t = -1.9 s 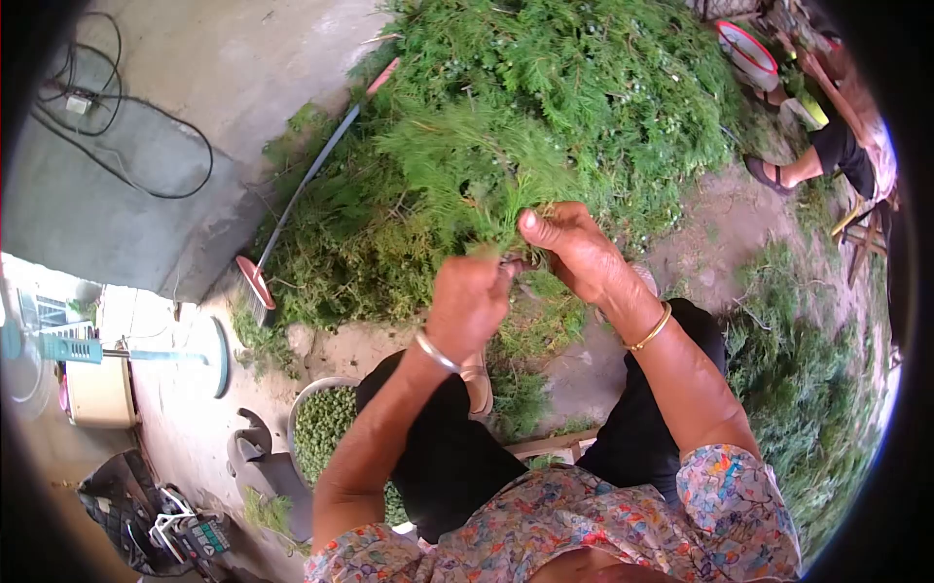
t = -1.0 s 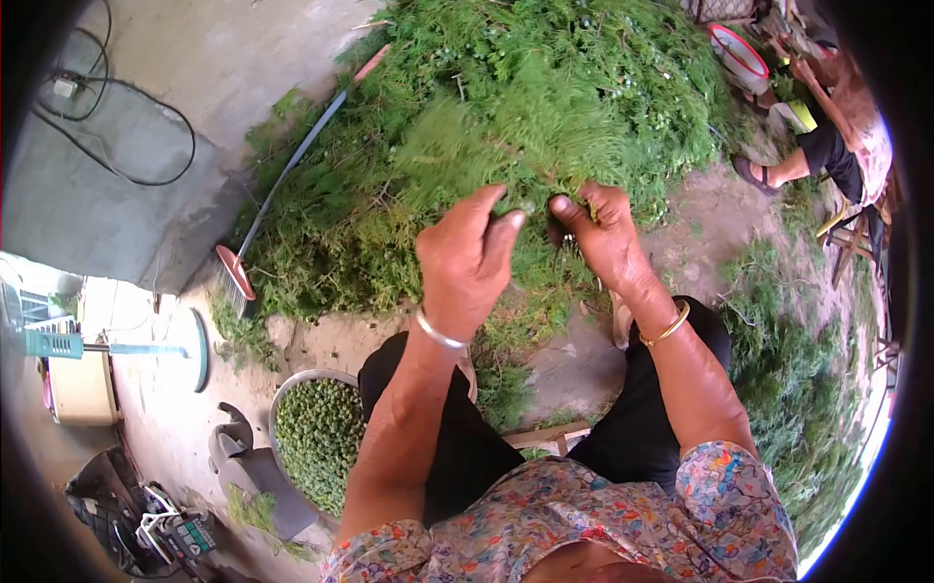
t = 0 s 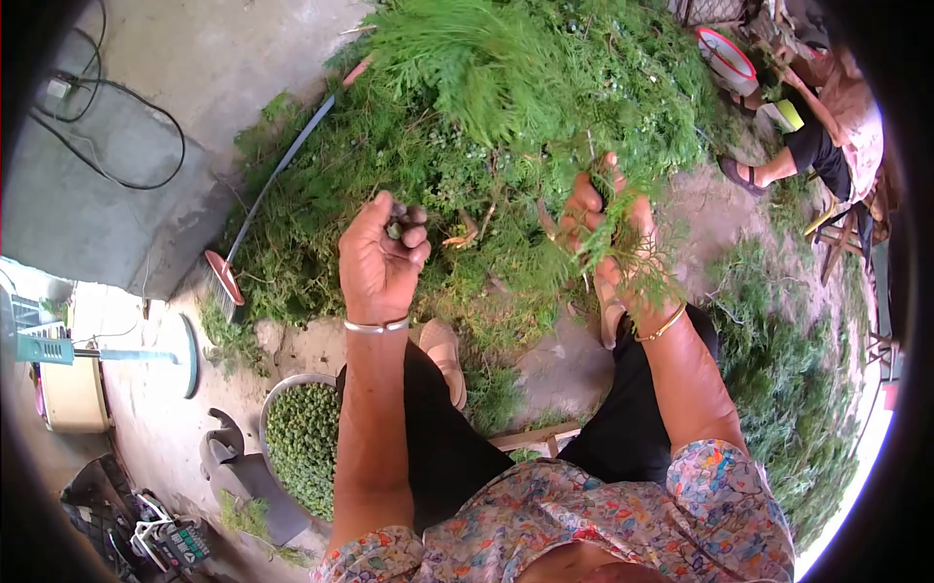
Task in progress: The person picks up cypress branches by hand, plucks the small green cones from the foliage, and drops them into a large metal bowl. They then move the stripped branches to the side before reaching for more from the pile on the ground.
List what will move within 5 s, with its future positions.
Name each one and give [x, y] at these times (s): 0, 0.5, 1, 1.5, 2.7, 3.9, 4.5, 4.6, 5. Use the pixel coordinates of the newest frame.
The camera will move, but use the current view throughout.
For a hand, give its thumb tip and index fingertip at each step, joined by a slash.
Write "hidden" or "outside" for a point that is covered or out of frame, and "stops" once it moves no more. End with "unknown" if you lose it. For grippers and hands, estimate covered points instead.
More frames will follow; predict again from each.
green cypress branch: [514, 109] [584, 121] [595, 100] [496, 149] [530, 284] [807, 217] [803, 353] [799, 355] hidden
handful of small green cones: [398, 223] [390, 215] [441, 168] [295, 115] hidden [407, 457] [323, 465] [306, 464] hidden
left hand: [377, 196]/[394, 206] [369, 189]/[388, 193] [497, 136]/[480, 92] [276, 31]/[295, 38] [451, 368]/[442, 358] [380, 424]/[408, 430] [307, 443]/[315, 441] [292, 446]/[296, 440] [297, 463]/[284, 456]
right hand: [614, 162]/[593, 205] [582, 193]/[578, 241] [577, 190]/[574, 240] [591, 199]/[582, 248] [581, 277]/[591, 264] [750, 269]/[720, 305] [810, 368]/[797, 366] [803, 391]/[798, 381] [792, 379]/[787, 389]

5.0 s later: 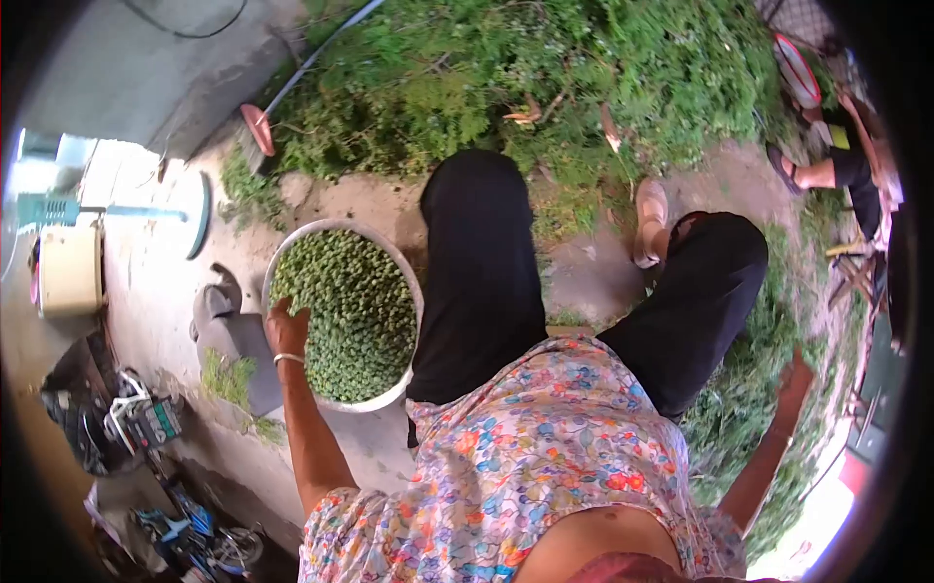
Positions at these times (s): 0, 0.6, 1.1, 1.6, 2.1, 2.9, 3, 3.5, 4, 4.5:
handful of small green cones: hidden hidden hidden [433, 170] [438, 168] [475, 169] [482, 176] [488, 191] [493, 195] hidden
left hand: [305, 306]/[291, 299] [417, 149]/[416, 144] [451, 197]/[444, 191] [439, 171]/[435, 168] [442, 159]/[443, 159] [472, 158]/[471, 162] [490, 162]/[487, 168] [489, 176]/[494, 183] [499, 189]/[499, 189] [508, 182]/[507, 178]
right hand: [800, 348]/[792, 359] [662, 92]/[659, 96] [629, 118]/[626, 127] [596, 106]/[607, 128] [592, 105]/[601, 128] [581, 99]/[596, 125] [581, 101]/[592, 124] [579, 106]/[594, 133] [587, 110]/[599, 136] [603, 128]/[606, 141]

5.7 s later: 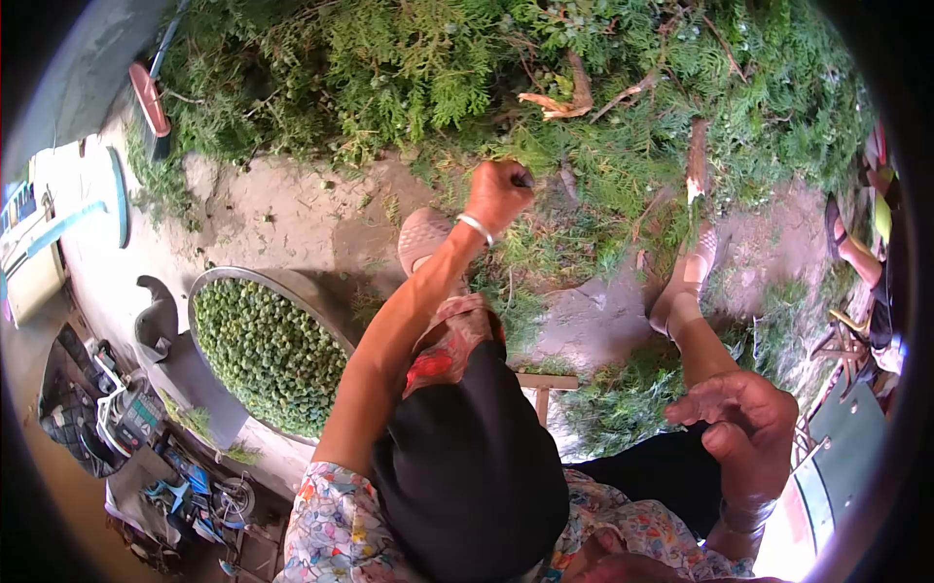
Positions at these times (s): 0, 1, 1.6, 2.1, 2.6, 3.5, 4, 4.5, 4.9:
handful of small green cones: hidden hidden hidden hidden hidden [348, 206] [334, 178] [343, 170] [368, 169]
left hand: [518, 195]/[523, 186] [219, 332]/[213, 323] [329, 175]/[326, 170] [343, 193]/[336, 182] [327, 148]/[320, 141] [338, 200]/[345, 190] [341, 173]/[332, 172] [350, 168]/[344, 165] [374, 169]/[369, 164]
right hand: [712, 432]/[700, 391] [653, 439]/[652, 404] [632, 399]/[634, 378] [625, 387]/[631, 369] [627, 385]/[634, 368] [639, 393]/[636, 363] stops

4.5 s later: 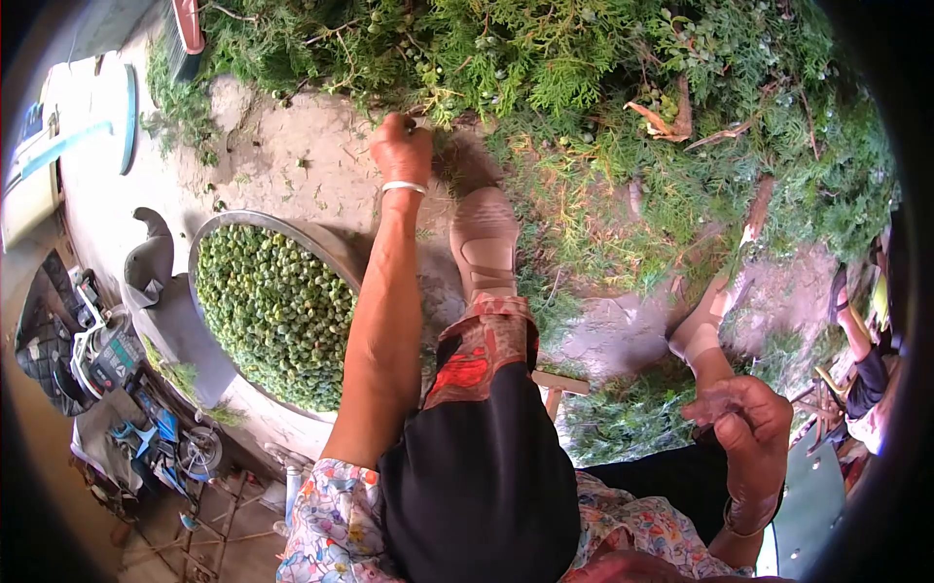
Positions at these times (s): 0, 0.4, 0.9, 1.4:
handful of small green cones: [409, 127] [438, 132] [410, 138] [413, 167]
left hand: [418, 126]/[411, 121] [445, 134]/[440, 127] [412, 118]/[407, 106] [413, 180]/[405, 155]

